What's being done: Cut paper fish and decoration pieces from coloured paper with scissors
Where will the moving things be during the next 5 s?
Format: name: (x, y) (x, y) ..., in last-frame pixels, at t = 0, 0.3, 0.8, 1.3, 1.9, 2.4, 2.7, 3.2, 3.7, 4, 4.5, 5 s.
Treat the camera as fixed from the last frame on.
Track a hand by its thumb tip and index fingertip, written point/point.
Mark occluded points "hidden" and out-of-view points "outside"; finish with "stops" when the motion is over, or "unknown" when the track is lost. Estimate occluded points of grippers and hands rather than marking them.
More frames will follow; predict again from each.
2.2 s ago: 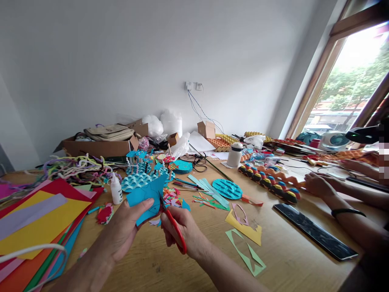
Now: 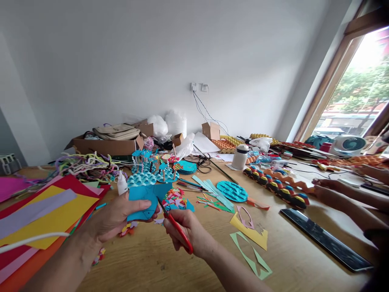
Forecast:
blue paper piece with fish outline: (146, 202) (146, 202) (147, 198) (147, 197) stops
left hand: (153, 201)/(153, 199) (152, 203)/(152, 201) (151, 202)/(146, 204) (153, 202)/(146, 205) (150, 201)/(146, 203) (150, 200)/(146, 204) (151, 200)/(143, 206) (150, 200)/(145, 205) (151, 200)/(146, 205) (151, 202)/(146, 206) (151, 200)/(150, 201) (151, 199)/(150, 202)

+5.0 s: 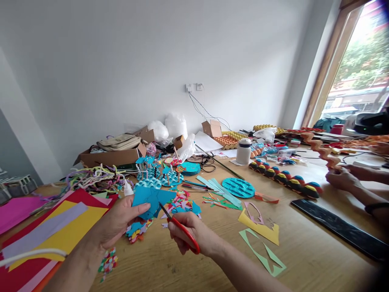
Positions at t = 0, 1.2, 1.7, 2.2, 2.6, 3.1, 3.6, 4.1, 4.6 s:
left hand: (153, 204)/(152, 208) (157, 204)/(156, 207) (161, 202)/(159, 206) (161, 202)/(163, 201) (160, 203)/(161, 204) (160, 202)/(159, 202) (159, 203)/(157, 205) (159, 205)/(155, 211) (155, 207)/(155, 207)

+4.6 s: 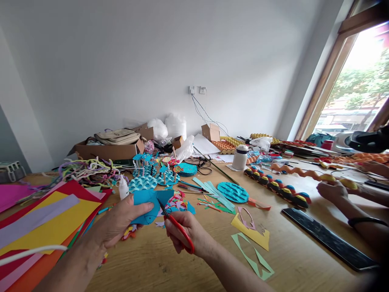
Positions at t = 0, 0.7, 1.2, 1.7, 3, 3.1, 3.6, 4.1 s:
red-handled scissors: (174, 223) (173, 225) (174, 225) (175, 224) (178, 230) stops
blue paper piece with fish outline: (148, 205) (147, 207) (147, 207) (152, 208) (159, 213) stops
left hand: (153, 204)/(152, 204) (153, 206)/(150, 206) (152, 205)/(148, 209) (160, 198)/(155, 192) (164, 202)/(159, 196) stops

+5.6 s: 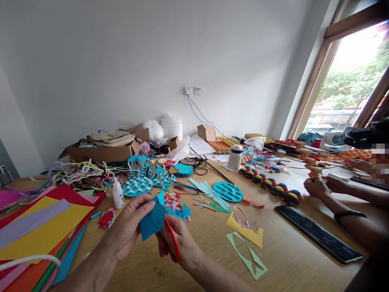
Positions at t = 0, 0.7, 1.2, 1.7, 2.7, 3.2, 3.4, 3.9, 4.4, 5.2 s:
blue paper piece with fish outline: (153, 217) (151, 218) (150, 219) (148, 221) (149, 220) (148, 221) (144, 225) (144, 227) (146, 223) (147, 223)
left hand: (157, 201)/(153, 204) (157, 203)/(153, 202) (158, 204)/(153, 203) (155, 206)/(152, 206) (153, 205)/(152, 210) (154, 206)/(156, 207) (151, 210)/(152, 210) (149, 210)/(148, 215) (152, 208)/(155, 207) (152, 208)/(152, 212)
right hand: (156, 219)/(159, 234) (158, 219)/(155, 237) (156, 219)/(155, 239) (155, 222)/(153, 240) (159, 222)/(157, 245) (158, 223)/(154, 243) (161, 222)/(153, 249) (158, 222)/(155, 247) (149, 232)/(151, 245) (158, 220)/(154, 242)

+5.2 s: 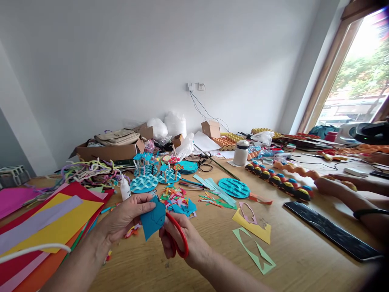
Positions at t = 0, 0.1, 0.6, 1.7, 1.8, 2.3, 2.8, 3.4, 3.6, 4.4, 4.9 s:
red-handled scissors: (172, 225) (172, 225) (171, 227) (171, 224) (173, 220) (178, 199) (186, 197) (171, 186) (174, 182) (180, 183) (174, 186)
blue paper piece with fish outline: (153, 217) (152, 217) (152, 218) (149, 222) (150, 222) (162, 230) (157, 220) (148, 199) (148, 191) (152, 185) (149, 185)
left hand: (157, 204)/(158, 207) (157, 204)/(157, 207) (157, 204)/(155, 208) (155, 209)/(153, 213) (155, 209)/(154, 213) (166, 215)/(162, 219) (159, 208)/(161, 209) (142, 183)/(147, 183) (149, 187)/(151, 191) (156, 190)/(150, 196) (160, 192)/(157, 200)
right hand: (164, 215)/(161, 235) (164, 215)/(161, 236) (161, 216)/(160, 237) (165, 214)/(167, 239) (167, 210)/(168, 231) (172, 207)/(172, 201) (177, 201)/(178, 197) (158, 192)/(165, 188) (160, 185)/(169, 184) (167, 188)/(174, 186) (160, 191)/(168, 186)

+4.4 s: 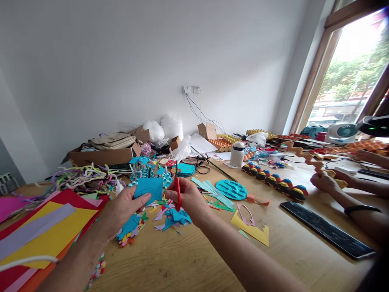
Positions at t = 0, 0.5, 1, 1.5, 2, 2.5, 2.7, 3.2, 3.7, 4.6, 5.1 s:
red-handled scissors: (177, 187) (172, 192) (175, 203) (180, 237) (180, 212) (170, 204) (173, 225) (175, 240) (174, 241) stops
blue paper piece with fish outline: (148, 191) (146, 191) (136, 193) (140, 197) (141, 195) (144, 195) (137, 191) (140, 193) (140, 192) (143, 194) (144, 194)
left hand: (153, 195)/(146, 202) (157, 198)/(154, 207) (148, 198)/(141, 210) (150, 204)/(152, 214) (154, 200)/(153, 207) (158, 202)/(156, 208) (155, 199)/(152, 207) (157, 202)/(160, 203) (157, 202)/(159, 200) (158, 203)/(162, 207) (157, 205)/(161, 216)
right hand: (164, 193)/(171, 190) (157, 197)/(165, 191) (159, 200)/(169, 215) (167, 241)/(181, 255) (162, 212)/(170, 213) (153, 209)/(163, 203) (157, 216)/(161, 227) (157, 231)/(163, 251) (156, 231)/(162, 249) (159, 234)/(166, 253) (161, 237)/(170, 254)

